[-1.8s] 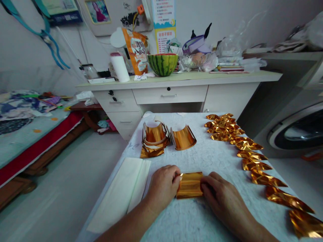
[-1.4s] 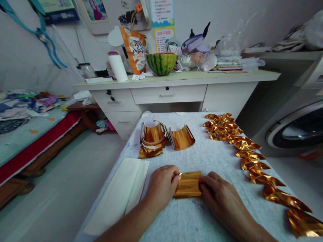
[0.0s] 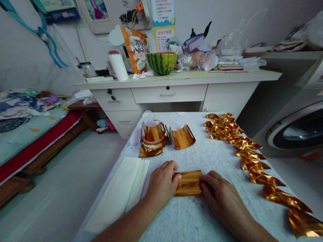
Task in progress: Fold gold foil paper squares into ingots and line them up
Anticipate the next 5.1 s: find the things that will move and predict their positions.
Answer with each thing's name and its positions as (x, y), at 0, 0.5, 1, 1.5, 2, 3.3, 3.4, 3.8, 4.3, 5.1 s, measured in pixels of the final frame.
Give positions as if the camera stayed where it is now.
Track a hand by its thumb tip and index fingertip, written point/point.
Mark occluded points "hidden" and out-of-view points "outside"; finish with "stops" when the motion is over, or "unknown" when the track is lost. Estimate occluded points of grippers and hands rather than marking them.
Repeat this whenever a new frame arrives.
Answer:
left hand: (176, 176)/(177, 174) (175, 175)/(178, 176) (176, 174)/(180, 178) (175, 174)/(179, 176) (175, 174)/(180, 176) (185, 202)/(182, 182) (184, 202)/(182, 181) (185, 204)/(182, 180) (182, 204)/(182, 180) (186, 204)/(186, 191)
right hand: (203, 183)/(197, 184) (203, 183)/(197, 185) (201, 184)/(196, 183) (196, 190)/(192, 183) (196, 191)/(192, 184) (187, 191)/(192, 180) (185, 193)/(192, 180) (191, 192)/(193, 179) (206, 189)/(198, 167) (202, 201)/(193, 191)

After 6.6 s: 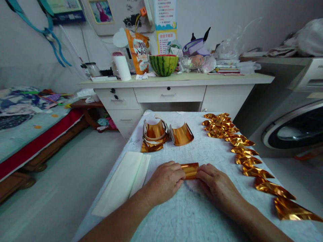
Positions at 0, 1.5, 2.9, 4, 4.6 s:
left hand: (182, 179)/(183, 182) (182, 175)/(182, 179) (179, 174)/(179, 177) (178, 174)/(179, 177) (189, 181)/(192, 179)
right hand: (199, 179)/(195, 182) (199, 171)/(197, 176) (200, 171)/(201, 175) stops

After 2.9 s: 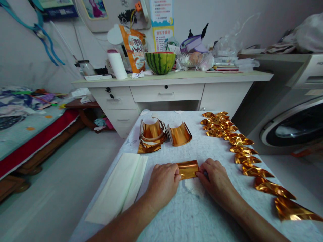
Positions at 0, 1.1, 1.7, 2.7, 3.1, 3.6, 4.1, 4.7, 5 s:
left hand: (177, 175)/(178, 178) (177, 175)/(177, 178) (187, 182)/(190, 180) (185, 185)/(191, 180) (185, 185)/(191, 180) (186, 185)/(191, 180) (180, 188)/(183, 188) (177, 193)/(177, 190) (176, 194)/(176, 194)
right hand: (199, 171)/(200, 176) (198, 171)/(199, 175) (198, 169)/(200, 175) (201, 170)/(199, 174) (200, 170)/(200, 174) (201, 173)/(196, 177) (193, 171)/(190, 174) (185, 176)/(189, 172) (193, 173)/(196, 165)

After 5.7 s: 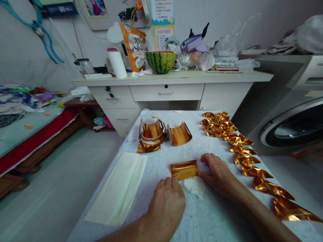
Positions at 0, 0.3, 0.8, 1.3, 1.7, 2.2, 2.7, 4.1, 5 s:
gold foil paper square: (184, 170) (185, 170) (186, 170) (189, 166) (187, 166) (186, 170) (186, 163) (181, 161) (185, 171)
left hand: (173, 192)/(175, 193) (172, 183)/(174, 184) (176, 176)/(176, 157) (178, 170)/(177, 170) (178, 166)/(176, 169) (174, 163)/(173, 157) (187, 178)/(193, 166) (169, 161)/(173, 163) (172, 168)/(174, 165)
right hand: (200, 171)/(201, 163) (200, 171)/(197, 164) (200, 170)/(200, 171) (201, 165)/(202, 169) (200, 162)/(202, 167) (198, 163)/(201, 167) (196, 162)/(200, 168) (196, 165)/(193, 159) (197, 165)/(200, 164)

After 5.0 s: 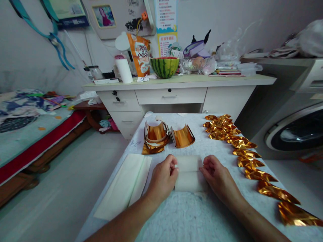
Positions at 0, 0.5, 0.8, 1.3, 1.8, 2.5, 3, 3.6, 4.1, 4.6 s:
left hand: (176, 170)/(177, 166) (177, 173)/(184, 174) (179, 175)/(188, 176) (182, 181)/(192, 177) (185, 186)/(191, 178) (187, 183)/(188, 185) (181, 172)/(184, 169) (180, 174)/(183, 176) (179, 173)/(181, 178) (178, 174)/(181, 178)
right hand: (200, 167)/(203, 166) (201, 169)/(197, 171) (201, 170)/(196, 172) (205, 193)/(193, 176) (205, 193)/(191, 180) (198, 185)/(196, 186) (197, 170)/(198, 178) (201, 170)/(199, 173) (200, 173)/(202, 175) (202, 171)/(203, 172)

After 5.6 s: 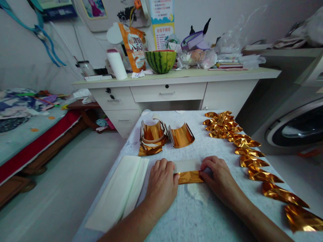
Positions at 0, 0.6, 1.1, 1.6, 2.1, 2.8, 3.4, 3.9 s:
left hand: (175, 175)/(175, 174) (175, 174)/(173, 171) (174, 173)/(173, 172) (175, 173)/(174, 172) (174, 172)/(173, 170) (182, 185)/(185, 182) (194, 208)/(187, 181) (193, 217)/(183, 182)
right hand: (203, 172)/(201, 171) (202, 172)/(200, 171) (201, 172)/(197, 172) (199, 169)/(198, 175) (199, 170)/(197, 175) (201, 169)/(198, 172) (191, 173)/(190, 178) (190, 176)/(189, 177)

